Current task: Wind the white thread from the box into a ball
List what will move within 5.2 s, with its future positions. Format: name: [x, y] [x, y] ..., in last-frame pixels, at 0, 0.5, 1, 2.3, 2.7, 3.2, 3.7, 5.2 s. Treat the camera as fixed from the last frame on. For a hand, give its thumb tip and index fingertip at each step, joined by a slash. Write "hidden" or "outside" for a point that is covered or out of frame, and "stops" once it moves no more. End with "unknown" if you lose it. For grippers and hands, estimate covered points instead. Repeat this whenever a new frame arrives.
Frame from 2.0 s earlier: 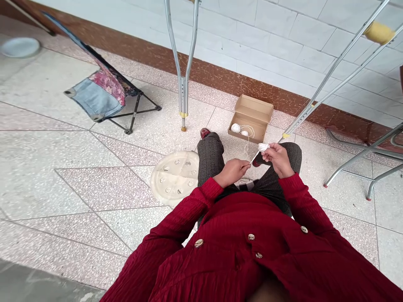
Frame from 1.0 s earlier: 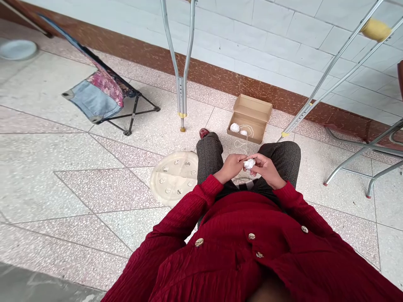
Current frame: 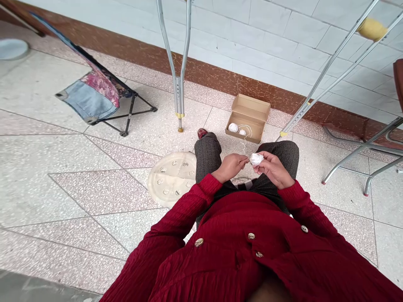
white thread ball: [256, 159] [258, 149] [249, 169] [254, 161] [260, 156] [275, 132] [272, 133] [279, 128]
left hand: [248, 159]/[244, 168] [250, 171]/[246, 177] [245, 160]/[244, 167] [250, 165]/[245, 172] [256, 157]/[251, 167] [250, 157]/[248, 165] [254, 149]/[256, 140] [258, 143]/[261, 151]
right hand: [255, 163]/[256, 159] [256, 152]/[259, 148] [249, 173]/[250, 167] [254, 164]/[256, 158] [259, 160]/[260, 155] [274, 138]/[277, 136] [272, 139]/[274, 131] [278, 133]/[282, 129]

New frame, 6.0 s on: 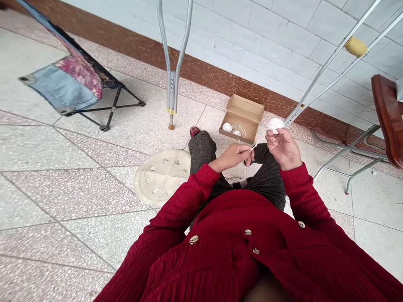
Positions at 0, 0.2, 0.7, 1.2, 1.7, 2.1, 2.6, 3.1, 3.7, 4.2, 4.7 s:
white thread ball: [275, 125] [269, 129] [250, 154] [258, 144] [256, 157] [244, 172] [248, 165] [249, 154] [259, 157] [244, 166] [265, 138]
left hand: [254, 153]/[254, 161] [258, 158]/[255, 167] [248, 143]/[246, 152] [252, 164]/[248, 171] [248, 163]/[245, 171] [244, 167]/[242, 172] [243, 165]/[246, 170] [245, 170]/[243, 175] [245, 165]/[240, 174] [242, 156]/[241, 160] [247, 169]/[241, 177]
right hand: [274, 128]/[277, 130] [266, 132]/[271, 131] [252, 158]/[252, 151] [256, 149]/[260, 146] [256, 160]/[257, 157] [247, 174]/[248, 169] [248, 169]/[248, 159] [247, 159]/[249, 153] [259, 160]/[258, 156] [244, 168]/[245, 163] [262, 142]/[265, 139]

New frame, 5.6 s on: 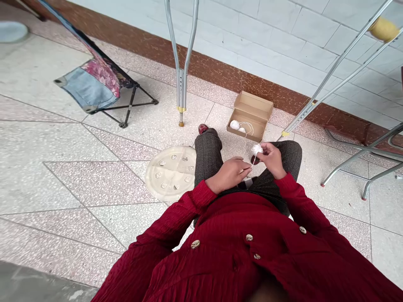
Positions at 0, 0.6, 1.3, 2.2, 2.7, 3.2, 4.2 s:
white thread ball: [257, 150] [261, 154] [253, 166] [249, 165] [255, 156] [262, 154] [263, 158]
left hand: [251, 168]/[249, 173] [249, 165]/[244, 174] [250, 158]/[246, 167] [248, 157]/[248, 163] [249, 167]/[248, 171] [252, 168]/[247, 177] [246, 163]/[240, 173]
right hand: [255, 154]/[257, 149] [261, 154]/[261, 150] [254, 169]/[253, 163] [248, 170]/[251, 163] [254, 160]/[258, 156] [261, 158]/[261, 146] [263, 160]/[262, 157]

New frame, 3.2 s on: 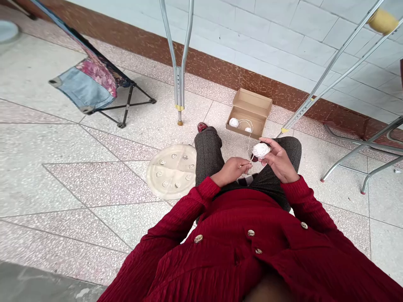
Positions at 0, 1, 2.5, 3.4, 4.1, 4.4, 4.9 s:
white thread ball: [261, 150] [262, 154] [244, 172] [254, 169] [245, 164] [251, 157] [250, 156]
left hand: [252, 164]/[246, 173] [245, 159]/[240, 169] [243, 158]/[240, 165] [246, 160]/[243, 167] [245, 156]/[243, 161] [245, 153]/[241, 161] [247, 158]/[245, 163]
right hand: [260, 154]/[260, 143] [262, 156]/[261, 153] [246, 178]/[245, 167] [256, 175]/[253, 165] [246, 168]/[245, 159] [254, 162]/[254, 152] [249, 161]/[251, 154]

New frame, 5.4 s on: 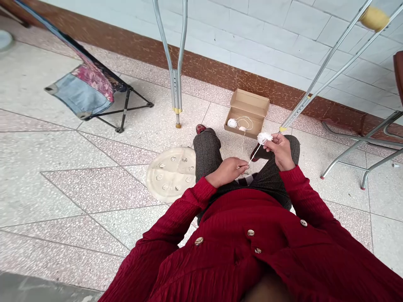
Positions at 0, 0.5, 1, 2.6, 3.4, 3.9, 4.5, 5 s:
white thread ball: [264, 138] [255, 158] [242, 171] [253, 149] [267, 138] [250, 164] [250, 152] [254, 154]
left hand: [250, 168]/[243, 175] [245, 159]/[241, 168] [243, 160]/[241, 167] [245, 162]/[242, 169] [248, 166]/[243, 174] [246, 155]/[241, 163] [246, 161]/[243, 166] [247, 158]/[242, 167]
right hand: [263, 142]/[269, 139] [256, 163]/[258, 156] [247, 175]/[248, 166] [249, 154]/[253, 147] [267, 140]/[269, 137] [252, 169]/[249, 160] [249, 156]/[254, 149] [255, 160]/[253, 146]

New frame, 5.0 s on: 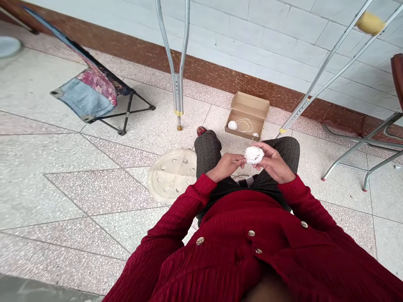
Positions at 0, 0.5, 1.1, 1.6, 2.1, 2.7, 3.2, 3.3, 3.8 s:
white thread ball: [254, 155] [247, 160] [256, 144] [247, 167] [253, 148] [258, 154] [254, 156] [250, 168] [266, 149]
left hand: [247, 160]/[242, 168] [243, 156]/[241, 162] [248, 167]/[243, 175] [241, 155]/[241, 160] [247, 166]/[242, 174] [250, 163]/[244, 174] [248, 166]/[243, 172] [248, 164]/[242, 170] [247, 169]/[240, 179]
right hand: [255, 161]/[252, 147] [248, 163]/[251, 155] [256, 148]/[259, 141] [249, 173]/[248, 162] [252, 155]/[257, 148] [260, 158]/[260, 151] [255, 160]/[258, 153] [252, 171]/[253, 163] [267, 152]/[265, 147]

